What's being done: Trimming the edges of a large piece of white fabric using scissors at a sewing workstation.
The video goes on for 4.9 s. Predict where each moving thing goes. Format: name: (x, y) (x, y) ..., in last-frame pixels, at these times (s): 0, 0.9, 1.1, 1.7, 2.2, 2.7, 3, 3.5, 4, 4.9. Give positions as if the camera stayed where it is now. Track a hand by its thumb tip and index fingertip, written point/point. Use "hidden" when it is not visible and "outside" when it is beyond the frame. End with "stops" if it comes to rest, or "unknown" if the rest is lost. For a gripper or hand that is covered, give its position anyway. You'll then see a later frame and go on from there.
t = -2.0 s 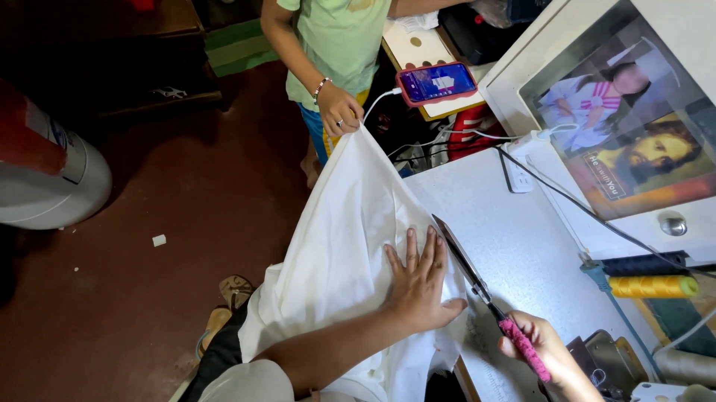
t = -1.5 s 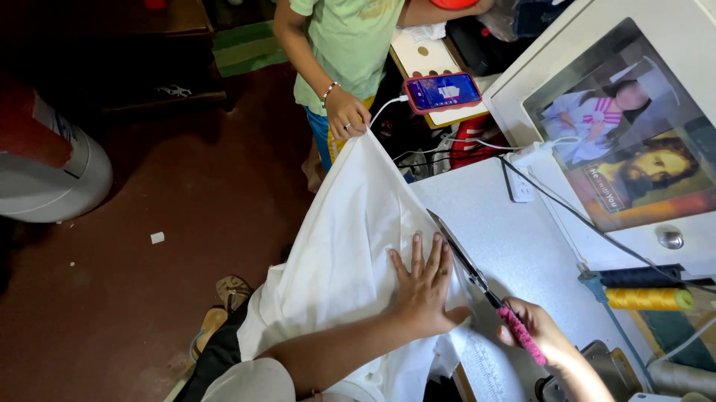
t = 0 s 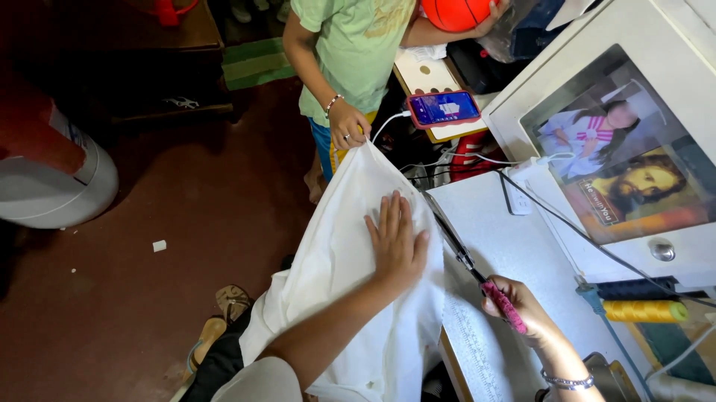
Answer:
large scissors with pink and black handles: (470, 266) (462, 251) (461, 247) (455, 227) (443, 212) (431, 198) (431, 194) (410, 183) (391, 173) (407, 193)
large white fabric: (352, 274) (348, 274) (348, 274) (351, 270) (351, 268) (349, 266) (350, 264) (347, 261) (346, 259) (353, 282)
left hand: (424, 231)/(405, 198) (435, 227)/(415, 190) (435, 227)/(415, 190) (435, 230)/(417, 192) (436, 232)/(421, 195) (437, 234)/(418, 195) (437, 234)/(417, 194) (437, 238)/(417, 196) (435, 240)/(420, 201) (451, 281)/(441, 233)
right hand: (478, 300)/(490, 308) (469, 289)/(482, 294) (469, 286)/(484, 290) (463, 257)/(477, 264) (454, 240)/(469, 246) (446, 223)/(461, 229) (442, 218)/(460, 223) (422, 204)/(435, 204) (401, 196)/(416, 199) (417, 226)/(440, 228)

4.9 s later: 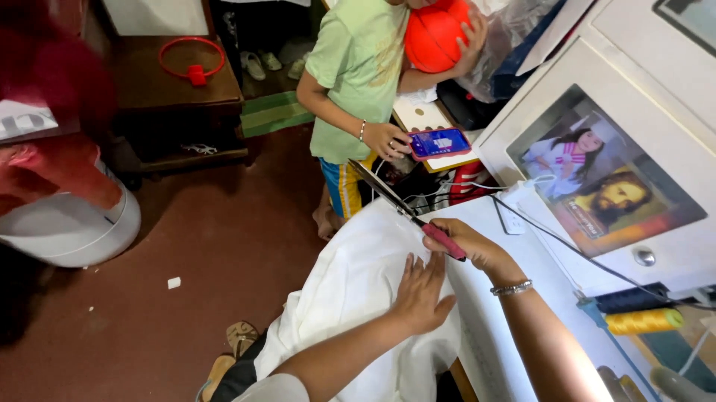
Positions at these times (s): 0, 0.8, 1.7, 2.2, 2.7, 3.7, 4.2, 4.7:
large scissors with pink and black handles: (408, 212) (560, 355) (568, 369) stops
large white fabric: (364, 299) (374, 360) outside (389, 387) (398, 384) (391, 395) (377, 370) (374, 377)
left hand: (455, 296)/(442, 251) (437, 398)/(445, 400) outside outside outside (326, 390)/(320, 391) outside outside
right hand: (419, 242)/(439, 243) (549, 385)/(567, 400) outside outside outside outside outside outside

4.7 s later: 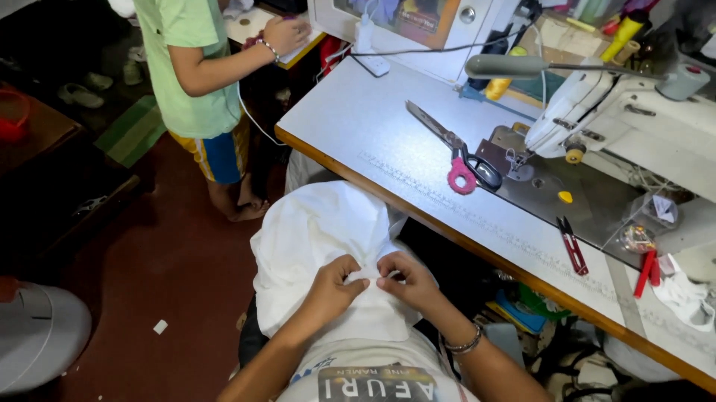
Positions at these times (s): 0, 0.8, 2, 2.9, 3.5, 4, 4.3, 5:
large white fabric: (327, 255) (329, 255) (394, 254) (394, 254) (334, 257) (335, 256) (298, 264) (388, 289)
small white fabric offcut: hidden hidden (532, 143) (519, 272) outside hidden hidden hidden
left hand: (364, 279)/(358, 277) (352, 279)/(354, 264) (460, 119)/(468, 99) (558, 287)/(569, 253) (276, 233)/(257, 213) (282, 253)/(274, 243) (186, 243)/(168, 212) (273, 247)/(283, 222)
right hand: (375, 281)/(383, 277) (452, 245)/(448, 243) (461, 272)/(501, 280) (550, 277)/(578, 199) (512, 308)/(521, 251) (421, 300)/(410, 250) (439, 239)/(437, 227) (626, 294)/(616, 274)

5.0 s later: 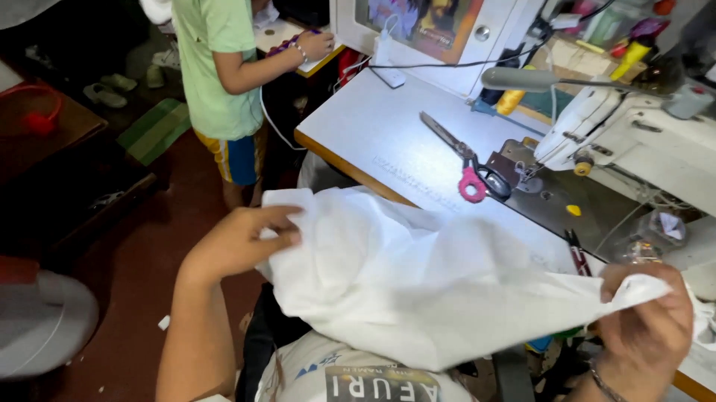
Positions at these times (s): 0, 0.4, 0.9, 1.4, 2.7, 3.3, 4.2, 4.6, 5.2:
large white fabric: (414, 274) (363, 274) (344, 275) (336, 275) (314, 261) (346, 256) (404, 208) (363, 248) (341, 244)
left hand: (297, 237)/(306, 215) (293, 250)/(296, 246) (275, 302)/(280, 296) (262, 247)/(268, 239) (185, 215)/(184, 212) (278, 297)/(278, 281) (270, 43)/(266, 36) (316, 187)/(313, 188) (287, 166)/(257, 142)
right hand: (640, 295)/(630, 276) (501, 293)/(487, 280) (387, 270)/(382, 231) (383, 269)/(388, 260) (406, 246)/(404, 239) (492, 176)/(473, 182) (582, 220)/(577, 198) (497, 217)/(485, 206) (413, 315)/(416, 272)

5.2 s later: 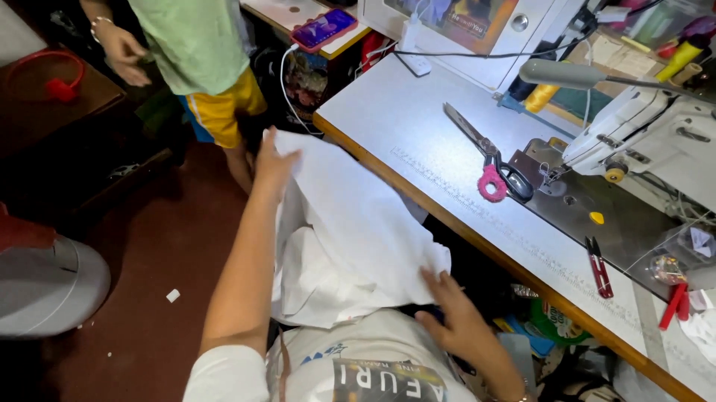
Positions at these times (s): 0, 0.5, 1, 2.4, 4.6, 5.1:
large white fabric: (349, 234) (353, 232) (358, 252) (350, 244) (410, 250) (416, 206)
left hand: (299, 152)/(271, 126) (397, 323)/(408, 247) (370, 229)/(379, 219) (431, 260)/(440, 240) (278, 205)/(286, 205) (178, 68)/(185, 69)
right hand: (416, 311)/(423, 268) (400, 326)/(391, 297) (409, 286)/(416, 255) (486, 257)/(479, 248) (638, 272)/(629, 283) unknown

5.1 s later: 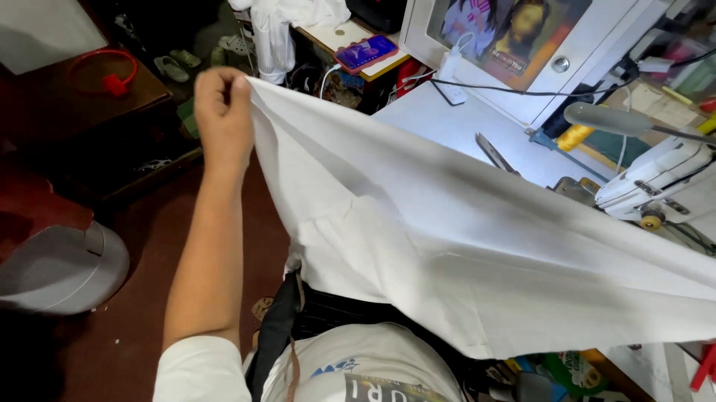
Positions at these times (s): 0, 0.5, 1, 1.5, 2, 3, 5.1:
large white fabric: (447, 240) (449, 268) (453, 290) (406, 269) (403, 265) (405, 255) (426, 301)
left hand: (238, 84)/(244, 86) (294, 136)/(300, 139) (315, 331)/(322, 303) (253, 214)/(248, 216) (251, 204)/(248, 203) (247, 183)/(248, 186) (258, 343)/(264, 335)

